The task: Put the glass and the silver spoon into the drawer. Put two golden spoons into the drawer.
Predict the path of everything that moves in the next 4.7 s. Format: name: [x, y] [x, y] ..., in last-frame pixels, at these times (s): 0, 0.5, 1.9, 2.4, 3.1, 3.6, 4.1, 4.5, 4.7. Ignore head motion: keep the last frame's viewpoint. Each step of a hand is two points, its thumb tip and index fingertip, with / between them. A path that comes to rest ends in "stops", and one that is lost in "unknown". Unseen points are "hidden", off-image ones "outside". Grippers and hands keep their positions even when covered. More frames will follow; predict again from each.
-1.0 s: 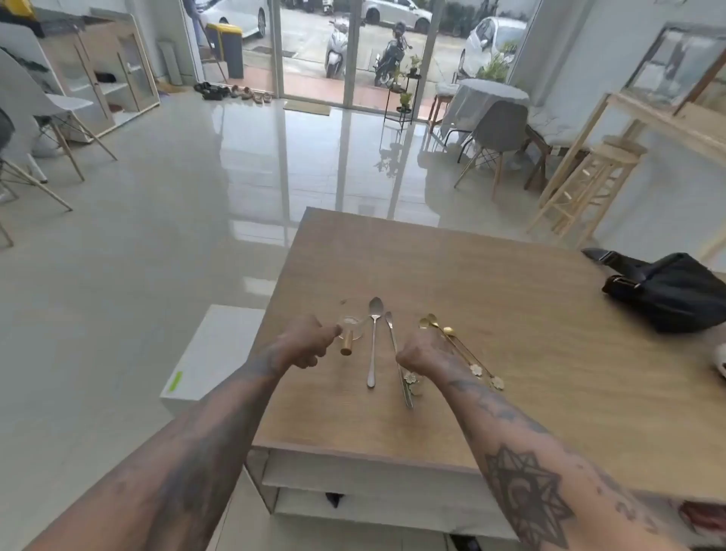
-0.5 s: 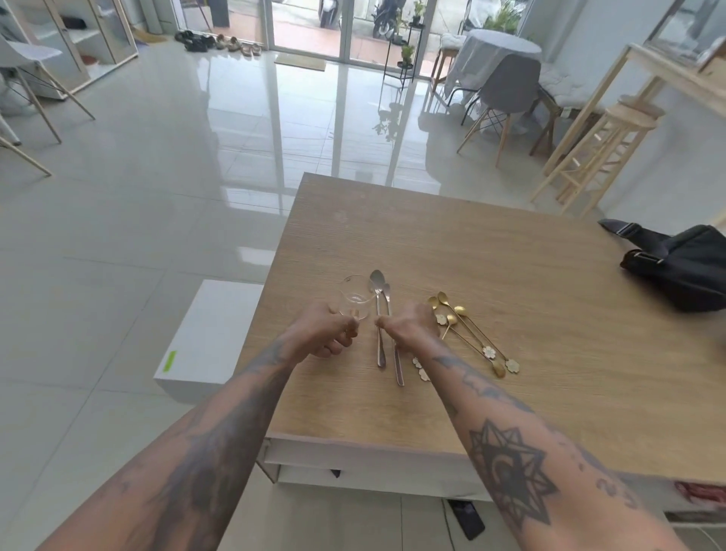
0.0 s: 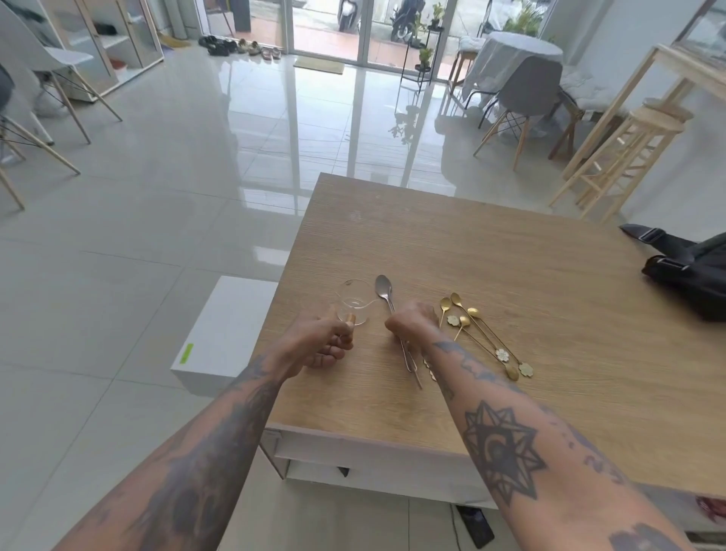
small glass with wooden handle: [356, 303] [332, 321] [322, 420] [309, 398] [330, 442] stops
pair of long silver spoons: [396, 324] [411, 322] [362, 458] [353, 423] [381, 457] stops
pair of golden flower-handled spoons: [444, 333] [444, 333] [444, 333] [444, 333] [444, 333] [444, 333] [448, 332] [448, 337] [449, 317]
golden flower-handled spoon: [482, 347] [482, 347] [482, 347] [482, 347] [482, 347] [482, 347] [477, 341] [479, 346] [505, 342]
left hand: [354, 326]/[353, 335] [342, 344]/[342, 357] [321, 447]/[322, 449] [304, 414]/[310, 419] outside [420, 383]/[417, 388] [465, 349]/[431, 336] [437, 344]/[443, 351] [449, 324]/[447, 341]
right hand: [395, 323]/[398, 327] [408, 323]/[407, 330] [359, 440]/[360, 442] [359, 408]/[359, 417] outside [576, 425]/[564, 422] [493, 336]/[491, 337] [485, 349]/[493, 352] [504, 338]/[513, 361]

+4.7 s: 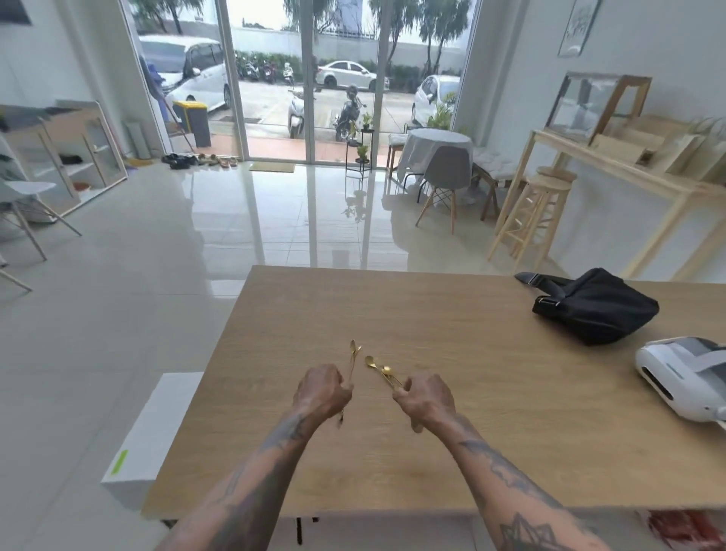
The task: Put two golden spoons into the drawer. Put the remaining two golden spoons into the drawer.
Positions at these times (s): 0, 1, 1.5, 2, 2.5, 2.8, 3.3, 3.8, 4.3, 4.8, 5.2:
pair of golden flower-handled spoons: [349, 377] outside [300, 505] [297, 501] outside stops
golden flower-handled spoon: [395, 392] outside [324, 517] [317, 523] stops
golden flower-handled spoon: [385, 376] [385, 376] [385, 376] [385, 376] [385, 376] [385, 376] [385, 376] [386, 388] [401, 300] [414, 382] outside
golden flower-handled spoon: [405, 389] [405, 389] [405, 389] [405, 389] [405, 389] [405, 389] [405, 389] [418, 390] [464, 298] [501, 355] outside
left hand: [348, 384]/[345, 399] outside [304, 508]/[294, 511] [293, 501]/[280, 506] outside [309, 534]/outside [377, 386]/[377, 398] [395, 393]/[389, 395] [411, 317]/[407, 327] [428, 433]/[428, 447] outside
right hand: [398, 388]/[404, 408] outside [332, 508]/[331, 512] [332, 494]/[329, 491] outside [531, 476]/[529, 490] [443, 404]/[434, 404] [428, 400]/[432, 410] [483, 331]/[476, 349] [530, 422]/[540, 460] outside

